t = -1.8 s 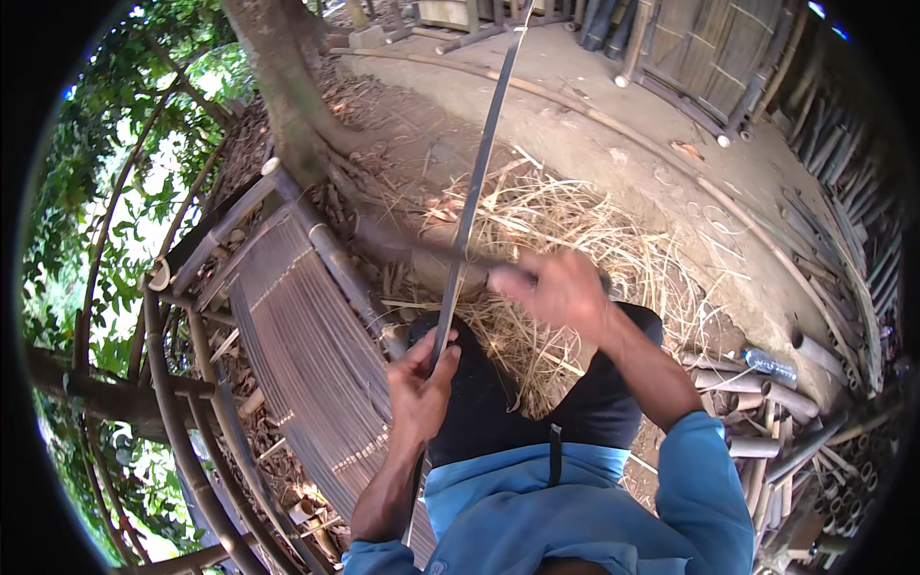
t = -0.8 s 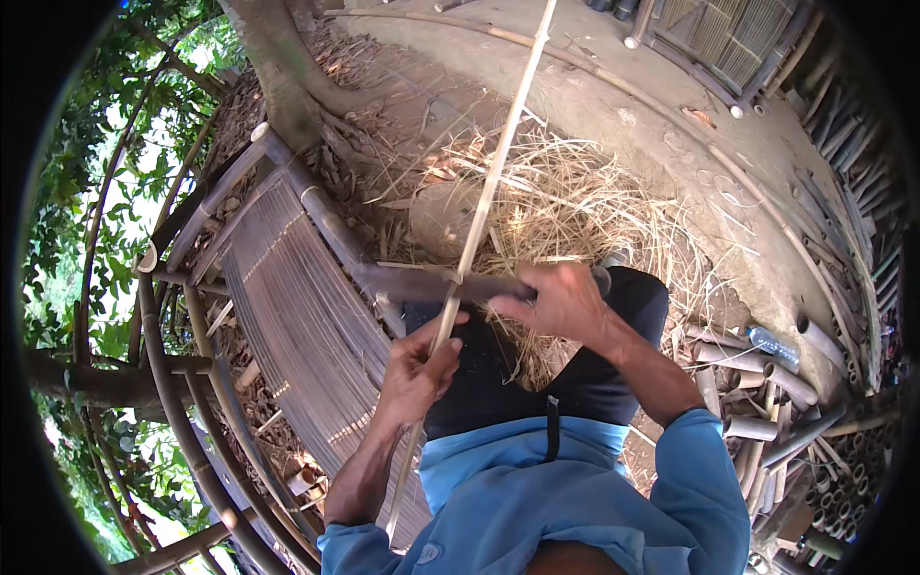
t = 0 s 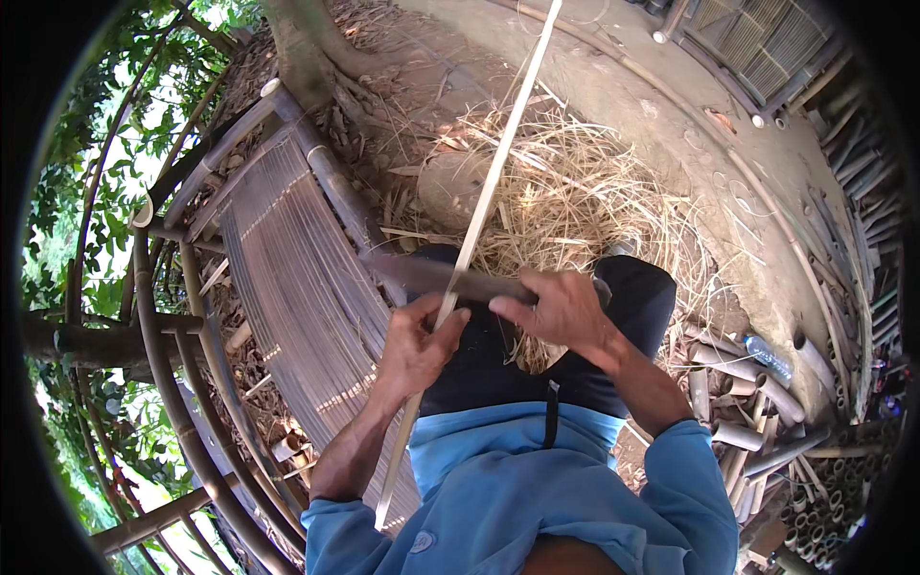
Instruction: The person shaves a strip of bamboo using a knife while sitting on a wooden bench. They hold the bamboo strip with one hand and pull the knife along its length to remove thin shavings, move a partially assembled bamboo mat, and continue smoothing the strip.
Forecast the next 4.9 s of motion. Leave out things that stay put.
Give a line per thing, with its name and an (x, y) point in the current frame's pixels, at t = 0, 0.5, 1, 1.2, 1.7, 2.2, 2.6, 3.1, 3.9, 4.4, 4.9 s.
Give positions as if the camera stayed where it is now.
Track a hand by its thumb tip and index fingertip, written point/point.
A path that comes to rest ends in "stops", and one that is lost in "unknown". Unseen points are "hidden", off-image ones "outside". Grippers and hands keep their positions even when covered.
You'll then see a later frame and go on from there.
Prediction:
large knife with a black handle: (484, 286) (590, 140) (514, 257) (493, 307) (618, 165) (515, 242) (506, 246) (542, 228) (664, 123) (534, 230) (541, 217)
long thin bamboo strip: (463, 266) (503, 277) (468, 292) (474, 280) (528, 276) (468, 220) (473, 240) (500, 230) (523, 251) (493, 230) (494, 241)
left hand: (466, 313)/(468, 296) (444, 413)/(450, 403) (465, 340)/(468, 324) (453, 366)/(454, 350) (402, 446)/(411, 435) (458, 272)/(465, 262) (455, 301)/(460, 288) (463, 328)/(466, 320) (429, 377)/(432, 362) (478, 306)/(482, 271) (466, 341)/(472, 316)
right hand: (498, 303)/(529, 290) (603, 159)/(621, 191) (527, 281)/(555, 281) (512, 318)/(542, 308) (593, 163)/(587, 182) (522, 257)/(546, 267) (519, 255)/(547, 257) (535, 257)/(565, 262) (664, 134)/(661, 166) (533, 249)/(551, 263) (539, 227)/(563, 248)

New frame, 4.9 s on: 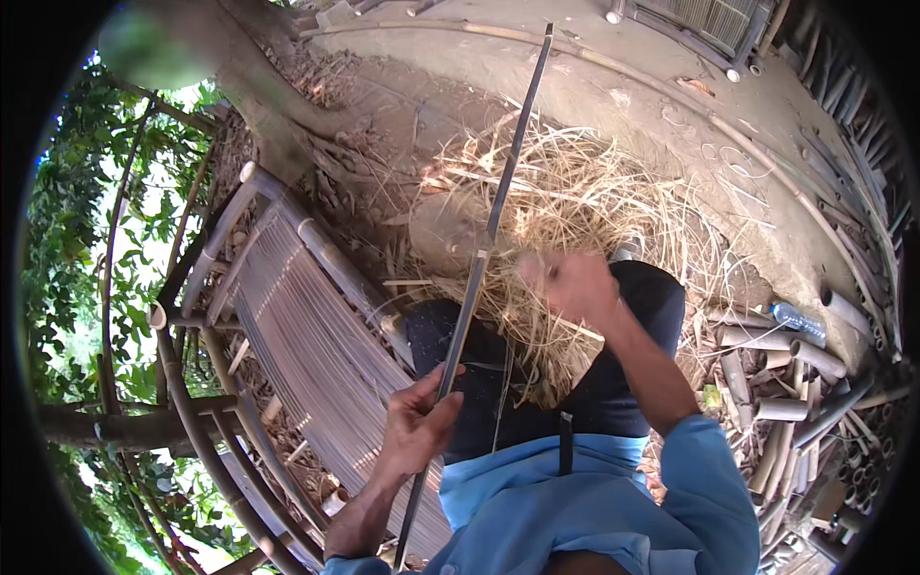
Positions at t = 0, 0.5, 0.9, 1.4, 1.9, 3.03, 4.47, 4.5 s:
large knife with a black handle: (520, 259) (599, 161) (559, 200) (482, 353) (490, 343) (510, 280) (603, 152) (625, 144)
long thin bamboo strip: (471, 299) (499, 293) (469, 310) (466, 324) (472, 312) (468, 305) (505, 300) (515, 308)
left hand: (460, 400)/(465, 374) (433, 500)/(435, 487) (445, 416)/(453, 395) (463, 392)/(467, 366) (458, 397)/(464, 377) (458, 352)/(473, 341) (427, 491)/(438, 486) (426, 498)/(437, 495)
right hand: (517, 271)/(551, 282) (610, 173)/(619, 192) (565, 220)/(581, 240) (504, 362)/(529, 334) (507, 308)/(541, 299) (526, 304)/(541, 289) (610, 173)/(625, 201) (626, 161)/(638, 191)

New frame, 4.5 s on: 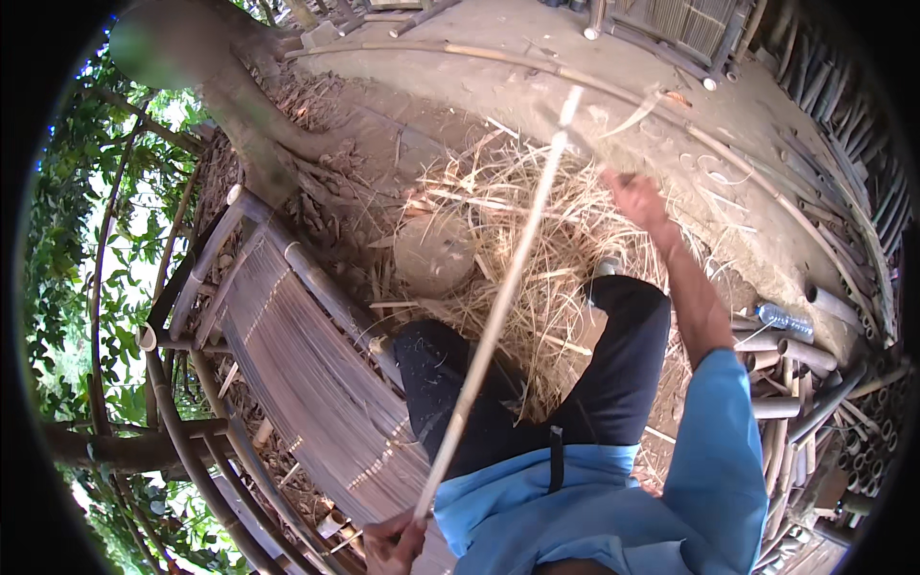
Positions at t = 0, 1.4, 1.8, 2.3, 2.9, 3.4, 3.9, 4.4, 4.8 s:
large knife with a black handle: (595, 161) (592, 186) (564, 215) (522, 244) (519, 251) (585, 225) (511, 280) (578, 202) (481, 351)
long thin bamboo strip: (493, 328) (477, 324) (493, 345) (450, 365) (449, 380) (438, 383) (444, 378) (454, 392) (431, 383)
left hand: (416, 517)/(427, 514) (422, 453)/(430, 460) (402, 506)/(404, 515) (451, 378)/(461, 374) (443, 410)/(452, 414) (421, 424)/(428, 420) (427, 418)/(445, 416) (428, 450)/(446, 447) (425, 427)/(422, 405)
right hand: (596, 178)/(609, 206) (582, 215)/(593, 227) (531, 247)/(543, 263) (526, 267)/(544, 283) (521, 275)/(547, 281) (581, 224)/(578, 269) (524, 298)/(546, 302) (578, 231)/(587, 256) (490, 366)/(520, 345)

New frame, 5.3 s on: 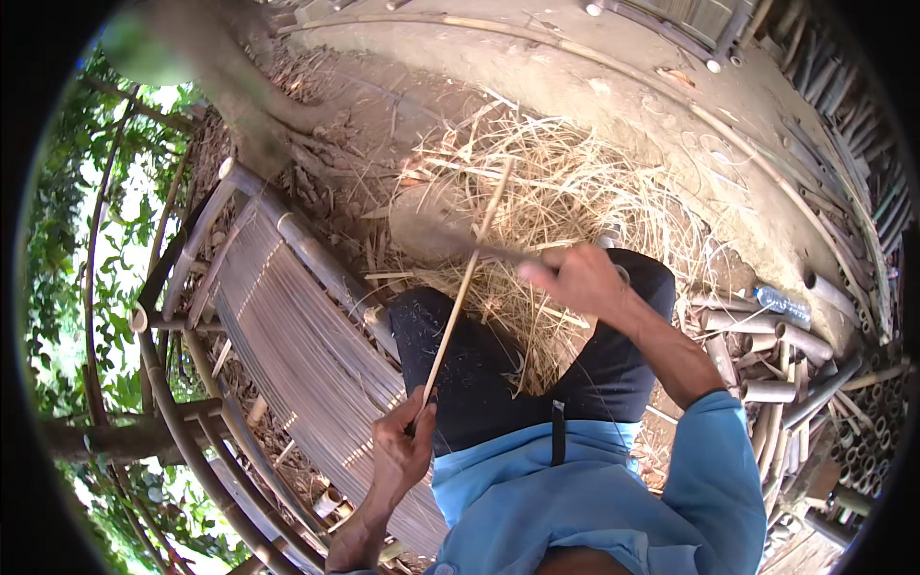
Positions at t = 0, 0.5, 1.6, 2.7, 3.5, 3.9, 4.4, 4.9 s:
large knife with a black handle: (510, 256) (555, 204) (501, 303) (540, 166) (547, 191) (533, 192) (465, 230) (324, 339)
long thin bamboo strip: (437, 364) (448, 358) (450, 340) (419, 380) (432, 364) (426, 373) (404, 429) (327, 462)
left hand: (427, 409)/(427, 393) (433, 407)/(436, 391) (433, 384)/(452, 372) (378, 411)/(381, 393) (346, 386)/(347, 387) (381, 458)/(401, 470) (370, 472)/(379, 451) (330, 478)/(318, 462)
right hand: (520, 277)/(548, 276) (561, 218)/(562, 231) (517, 318)/(541, 293) (501, 167)/(505, 164) (513, 199)/(515, 199) (506, 193)/(505, 186) (435, 245)/(442, 247) (344, 363)/(350, 346)

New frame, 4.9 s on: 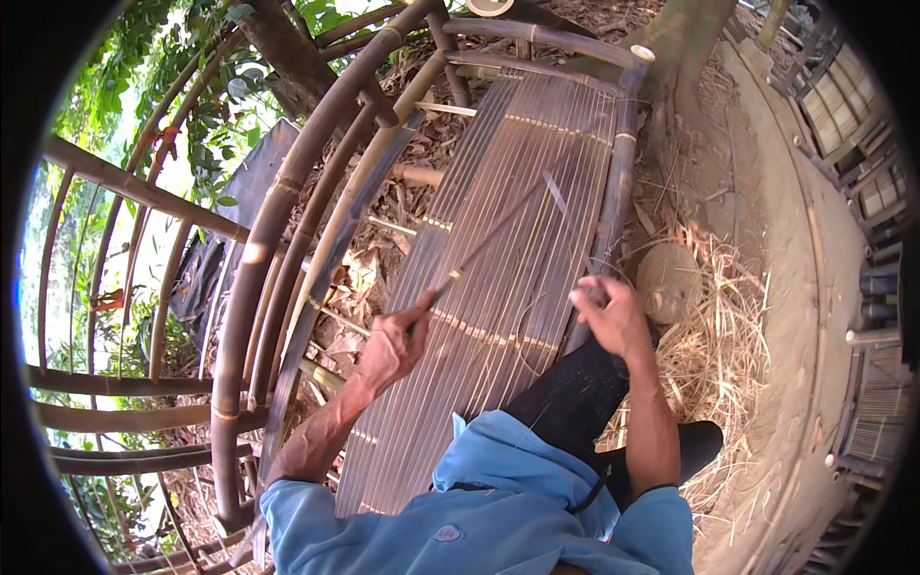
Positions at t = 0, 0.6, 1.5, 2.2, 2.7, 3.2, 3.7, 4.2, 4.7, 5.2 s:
large knife with a black handle: (582, 259) (488, 260) (453, 244) (450, 233) (459, 256) (477, 332) (457, 337) stops
long thin bamboo strip: (428, 299) (436, 290) (427, 286) (396, 278) (390, 309) (382, 332) (374, 351) (359, 419) stops
left hand: (426, 320)/(433, 296) (403, 418)/(387, 405) (402, 411)/(397, 410) (353, 384)/(350, 372) (379, 355)/(373, 349) (352, 436)/(322, 439) (359, 441)/(336, 445) (348, 485)/(329, 498) (348, 479)/(335, 491) (348, 485)/(339, 494)
right hand: (575, 293)/(581, 286) (471, 276)/(482, 281) (432, 244)/(439, 241) (428, 242)/(438, 234) (463, 272)/(472, 261) (493, 331)/(486, 323) (461, 324)/(449, 304) (394, 308)/(390, 291) (398, 302)/(402, 283) (391, 318)/(398, 297)

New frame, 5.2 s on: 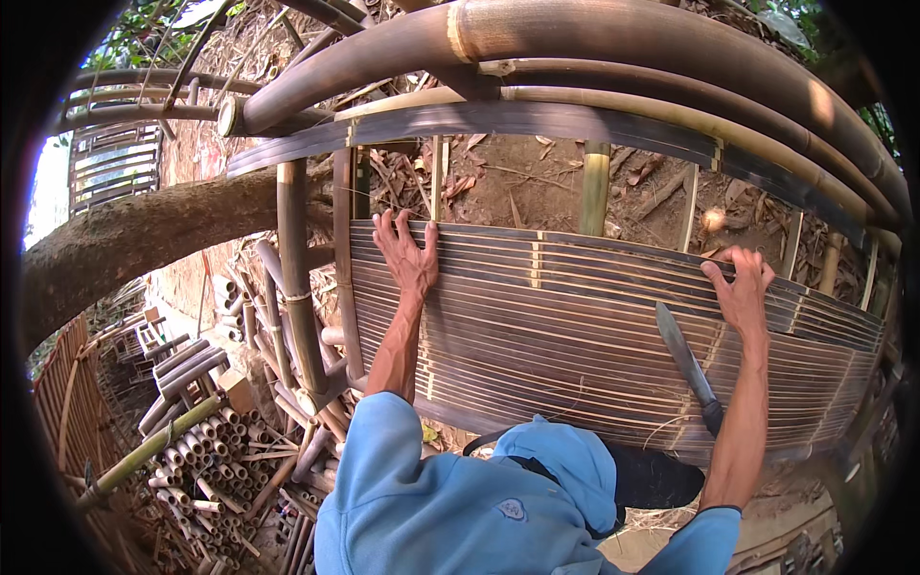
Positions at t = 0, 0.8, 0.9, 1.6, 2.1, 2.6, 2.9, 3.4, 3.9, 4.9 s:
large knife with a black handle: (690, 369) (690, 369) (690, 369) (690, 369) (690, 369) (689, 372) (691, 383) (705, 447) (665, 526) (569, 534)
long thin bamboo strip: (553, 233) (585, 239) (585, 241) (579, 237) (781, 292) (781, 292) (781, 292) (781, 292) hidden hidden
left hand: (431, 225)/(408, 213) (428, 224)/(412, 218) (428, 224)/(412, 219) (427, 223)/(412, 218) (428, 210)/(417, 208) (547, 174)/(548, 178) (694, 268)/(695, 226) (757, 254)/(761, 243) (808, 292)/(800, 270) (606, 504)/(595, 520)
right hand: (703, 266)/(722, 263) (719, 257)/(735, 268) (718, 259)/(735, 269) (717, 257)/(732, 266) (716, 278)/(741, 256) (681, 413)/(714, 393) (684, 419)/(711, 404) (672, 489)/(690, 492) (651, 525)/(650, 526) (565, 530)/(562, 535)

